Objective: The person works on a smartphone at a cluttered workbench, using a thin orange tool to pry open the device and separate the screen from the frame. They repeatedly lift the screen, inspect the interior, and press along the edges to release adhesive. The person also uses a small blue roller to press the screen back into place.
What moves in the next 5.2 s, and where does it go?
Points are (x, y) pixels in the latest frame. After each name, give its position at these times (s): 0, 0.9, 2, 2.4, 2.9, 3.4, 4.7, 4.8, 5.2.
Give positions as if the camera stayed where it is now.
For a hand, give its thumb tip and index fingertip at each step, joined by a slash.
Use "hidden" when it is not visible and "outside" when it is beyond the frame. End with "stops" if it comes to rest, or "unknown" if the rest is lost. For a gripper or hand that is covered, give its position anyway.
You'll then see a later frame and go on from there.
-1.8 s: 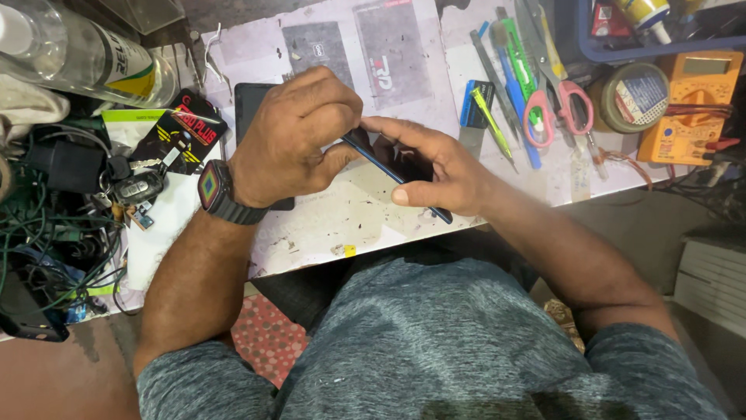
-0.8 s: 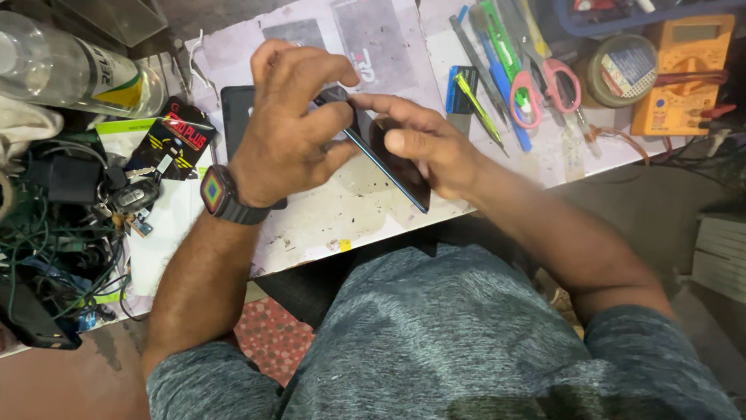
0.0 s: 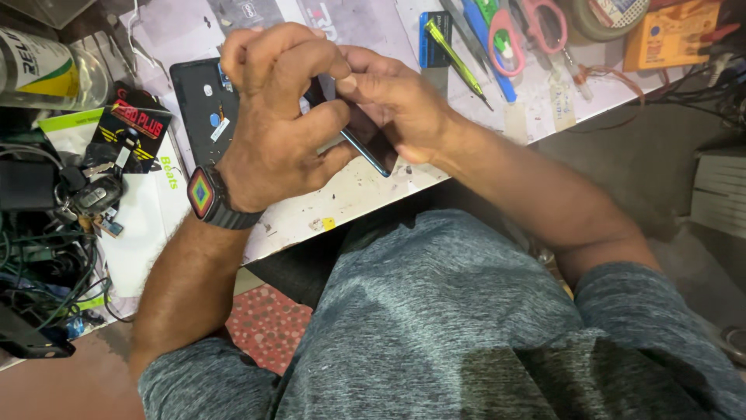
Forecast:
blue smartphone with black screen and exposed back: (347, 119) (315, 90) (335, 61) (320, 70) (328, 56) (327, 58) (322, 64) stops
left hand: (357, 138)/(337, 120) (370, 165)/(357, 151) (341, 139)/(338, 123) (262, 69)/(249, 11) (260, 77)/(260, 32) (267, 79)/(264, 40) (261, 73)/(260, 48) stops
right hand: (352, 80)/(317, 58) (341, 81)/(305, 39) (342, 112)/outside (331, 130)/outside (335, 113)/outside (335, 111)/outside (328, 109)/outside stops

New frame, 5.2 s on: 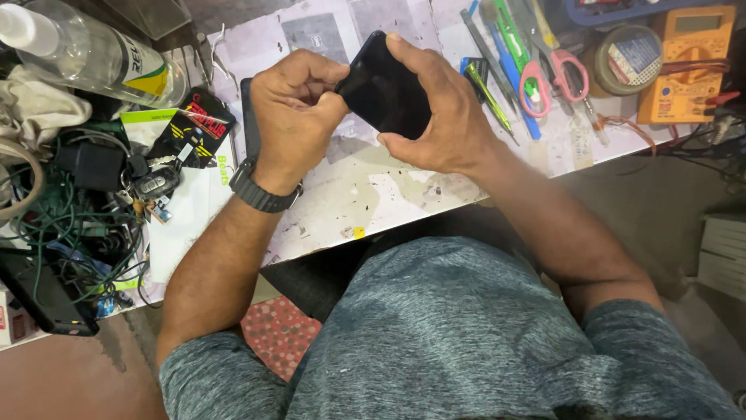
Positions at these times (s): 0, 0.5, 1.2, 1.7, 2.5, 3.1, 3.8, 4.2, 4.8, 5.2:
blue smartphone with black screen and exposed back: (387, 94) (388, 96) (386, 102) (382, 102) (382, 96) (385, 91) (387, 83) (388, 76) (397, 67) (400, 65)
left hand: (335, 93)/(342, 76) (337, 92)/(342, 77) (339, 87)/(344, 69) (334, 85)/(338, 68) (345, 90)/(337, 50) (358, 95)/(355, 75) (364, 100)/(367, 95) (370, 109)/(373, 98) (378, 118)/(384, 109) (382, 128)/(395, 98)
right hand: (386, 136)/(394, 38) (385, 138)/(393, 39) (381, 147)/(388, 44) (374, 149)/(388, 43) (371, 122)/(396, 39) (374, 116)/(402, 33) (373, 100)/(407, 28) (374, 92)/(410, 21) (383, 70)/(406, 21) (383, 70)/(416, 10)

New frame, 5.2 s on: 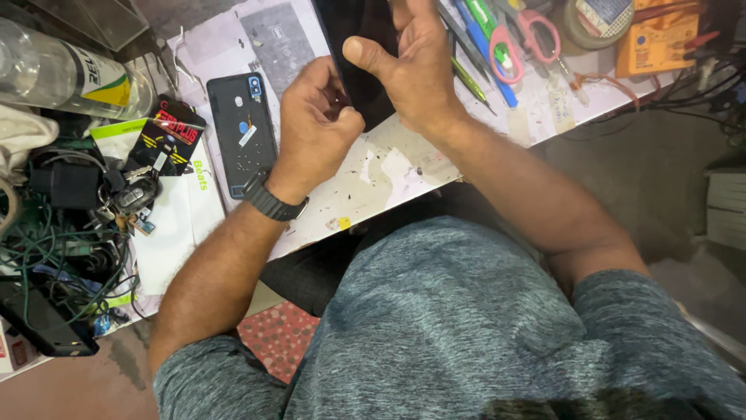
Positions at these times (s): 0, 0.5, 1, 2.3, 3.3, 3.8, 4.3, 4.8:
blue smartphone with black screen and exposed back: (362, 42) (355, 39) (371, 47) (380, 50) (376, 58) (359, 62) (382, 84) (390, 86)
left hand: (354, 111)/(362, 77) (360, 101)/(353, 73) (330, 81)/(333, 10) (333, 84)/(339, 21) (326, 40)/(309, 18) (302, 21)/outside (321, 43)/(314, 15) (331, 55)/(318, 27)
right hand: (345, 49)/outside (349, 68)/outside (379, 111)/outside (379, 101)/outside (396, 23)/(333, 69) (373, 44)/(343, 28) (373, 42)/(332, 69) (373, 50)/(336, 80)

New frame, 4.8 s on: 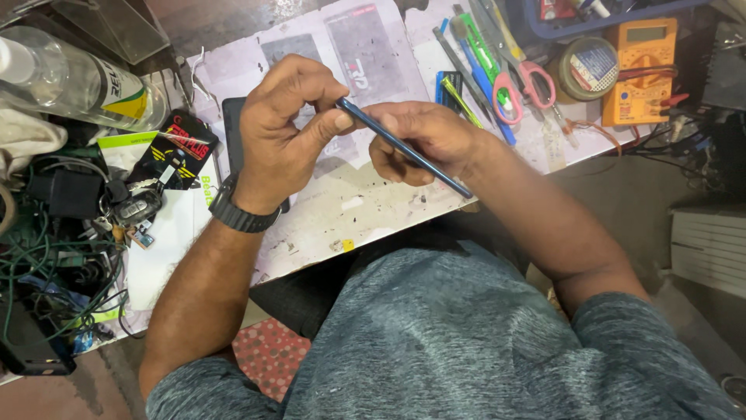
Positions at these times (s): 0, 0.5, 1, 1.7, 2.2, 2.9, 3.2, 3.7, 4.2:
blue smartphone with black screen and exposed back: (403, 147) (406, 150) (389, 59) (401, 149) (400, 142) (401, 137) (399, 139) (401, 143) (399, 145)
left hand: (354, 118)/(343, 93) (357, 127)/(350, 100) (333, 86)/(319, 79) (367, 127)/(342, 100) (371, 135)/(342, 116) (361, 139)/(343, 124) (364, 142)/(348, 119) (363, 142)/(347, 116) (364, 142)/(343, 115)
right hand: (389, 113)/(349, 132) (392, 115)/(348, 129) (452, 45)/(414, 36) (399, 134)/(340, 109) (391, 176)/(347, 97) (397, 177)/(345, 97) (397, 179)/(349, 106) (395, 180)/(348, 111) (393, 175)/(346, 113)

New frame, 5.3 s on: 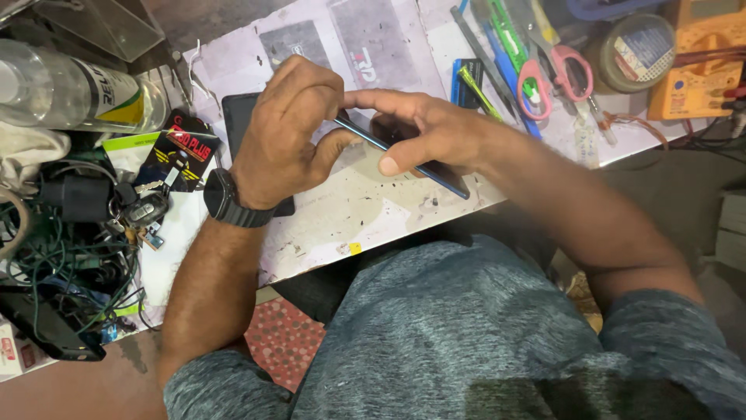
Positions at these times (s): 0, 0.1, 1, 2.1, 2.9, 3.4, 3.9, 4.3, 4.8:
blue smartphone with black screen and exposed back: (401, 148) (401, 147) (404, 155) (399, 155) (386, 120) (403, 134) (402, 146) stops
left hand: (363, 136)/(339, 108) (363, 137)/(342, 109) (378, 148)/(349, 117) (387, 159)/(386, 138) (343, 109)/(294, 71) (367, 144)/(336, 122) (368, 157)/(342, 140) (374, 161)/(346, 135) (376, 158)/(336, 126)
right hand: (388, 169)/(342, 105) (384, 165)/(342, 104) (376, 130)/(343, 107) (376, 127)/(343, 103) (386, 140)/(332, 56) (408, 161)/(337, 100) (411, 175)/(337, 113) (406, 177)/(332, 112) (404, 172)/(330, 113)

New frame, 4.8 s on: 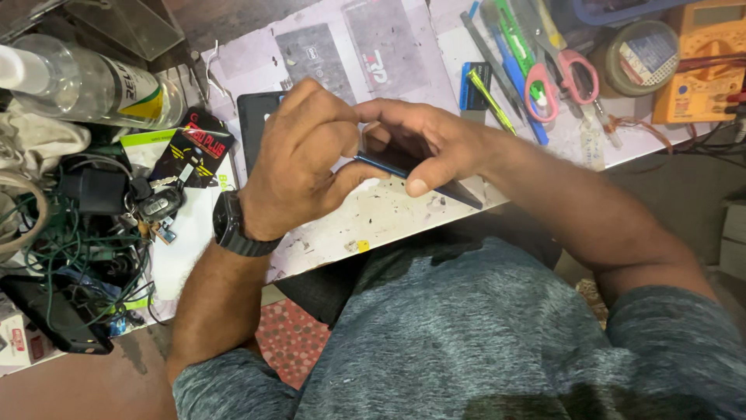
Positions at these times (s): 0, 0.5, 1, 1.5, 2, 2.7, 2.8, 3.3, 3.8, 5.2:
left hand: (388, 177)/(349, 147) (381, 166)/(354, 140) (373, 158)/(356, 126) (346, 150)/(344, 119) (374, 151)/(344, 123) (377, 160)/(344, 130) (378, 162)/(343, 132) (378, 163)/(339, 139) (379, 162)/(341, 136) (373, 149)/(369, 137)
right hand: (415, 191)/(343, 130) (409, 175)/(344, 128) (401, 169)/(344, 125) (407, 141)/(351, 154) (406, 150)/(366, 162) (396, 177)/(346, 131) (396, 176)/(347, 131) (394, 176)/(345, 133) (392, 175)/(343, 134) (390, 118)/(343, 122)

